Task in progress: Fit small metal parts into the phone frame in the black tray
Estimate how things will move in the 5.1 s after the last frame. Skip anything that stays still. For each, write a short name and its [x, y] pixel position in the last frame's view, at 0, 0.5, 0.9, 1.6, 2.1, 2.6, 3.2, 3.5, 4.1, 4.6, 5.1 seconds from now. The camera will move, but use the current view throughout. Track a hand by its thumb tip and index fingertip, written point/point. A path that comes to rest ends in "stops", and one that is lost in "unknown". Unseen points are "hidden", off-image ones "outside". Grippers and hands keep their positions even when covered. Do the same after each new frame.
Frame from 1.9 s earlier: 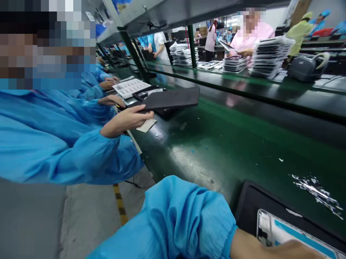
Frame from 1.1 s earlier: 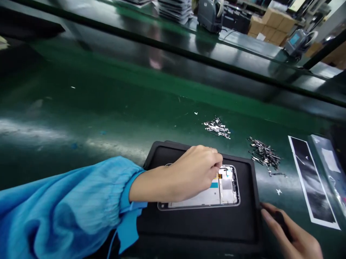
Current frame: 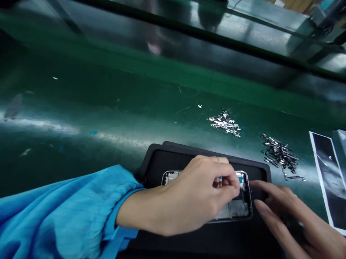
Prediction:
black tweezers: [292, 224] [299, 210] [304, 217] [293, 227] [242, 230] [238, 226] [237, 229] [235, 228] [241, 233] stops
small thin metal part: hidden [245, 205] [247, 210] [234, 177] hidden hidden hidden hidden hidden hidden hidden
left hand: [236, 186]/[238, 198] [243, 195]/[239, 217] [241, 206]/[236, 226] [227, 173]/[226, 182] [229, 169]/[223, 180] [226, 170]/[219, 183] [222, 182]/[219, 186] [225, 177]/[220, 186] [223, 180]/[220, 186] [222, 181]/[217, 189] [233, 181]/[227, 183]
right hand: [259, 208]/[253, 189] [265, 207]/[262, 220] [268, 211]/[263, 218] [272, 210]/[262, 193] [252, 217]/[234, 195] [249, 214]/[231, 192] [247, 212]/[232, 196] [245, 211]/[231, 195] [253, 215]/[234, 202] [252, 215]/[234, 201] [250, 213]/[233, 198]

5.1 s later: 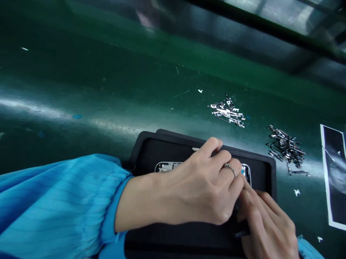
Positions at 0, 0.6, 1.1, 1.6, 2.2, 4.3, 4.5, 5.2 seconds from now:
black tweezers: [241, 230] [239, 229] [242, 228] [237, 227] [227, 231] [316, 180] [290, 182] [326, 241]
small thin metal part: hidden hidden hidden hidden hidden [289, 169] [293, 176] [305, 200]
left hand: [235, 177]/[228, 178] [225, 161]/[217, 175] [212, 165]/[212, 173] [214, 162]/[211, 171] [209, 163]/[206, 171] unknown
right hand: [252, 210]/[233, 193] [247, 210]/[232, 193] [246, 208]/[233, 193] [249, 208]/[229, 194] [233, 207]/[221, 197] [305, 176]/[307, 174] [294, 181]/[300, 189] [337, 236]/[335, 214]

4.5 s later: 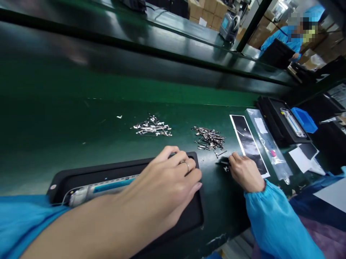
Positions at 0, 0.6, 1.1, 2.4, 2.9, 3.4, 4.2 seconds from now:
black tweezers: [224, 163] [226, 194] [247, 205] [211, 196] [186, 196] [188, 210] [152, 220]
small thin metal part: [222, 157] [219, 172] [216, 196] [172, 205] hidden hidden hidden
left hand: [204, 179]/[197, 186] [228, 177]/[228, 189] [219, 187]/[221, 194] [163, 207]/[163, 224] [116, 212]/[136, 214] [131, 179]/[131, 191] [141, 171]/[141, 182]
right hand: [226, 160]/[231, 165] [234, 186]/[226, 172] [227, 199]/[223, 198] [185, 202]/[182, 204] [159, 207]/[159, 214] [173, 202]/[171, 194] [166, 202]/[151, 194]

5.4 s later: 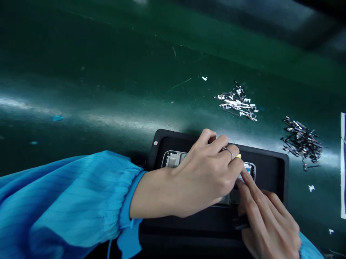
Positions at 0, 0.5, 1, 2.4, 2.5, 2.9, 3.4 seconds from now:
black tweezers: [241, 223] [245, 225] [241, 222] [246, 227] [248, 228] [250, 223] [246, 227]
left hand: [224, 170]/[226, 173] [223, 171]/[223, 178] [223, 170]/[225, 173] [239, 166]/[229, 171] [240, 165]/[230, 170] [243, 177]/[233, 176] [225, 155]/[222, 167]
right hand: [253, 208]/[237, 185] [254, 210]/[237, 186] [250, 207]/[236, 183] [254, 208]/[238, 187] [254, 205]/[239, 186] [259, 204]/[241, 182] [252, 204]/[237, 184]

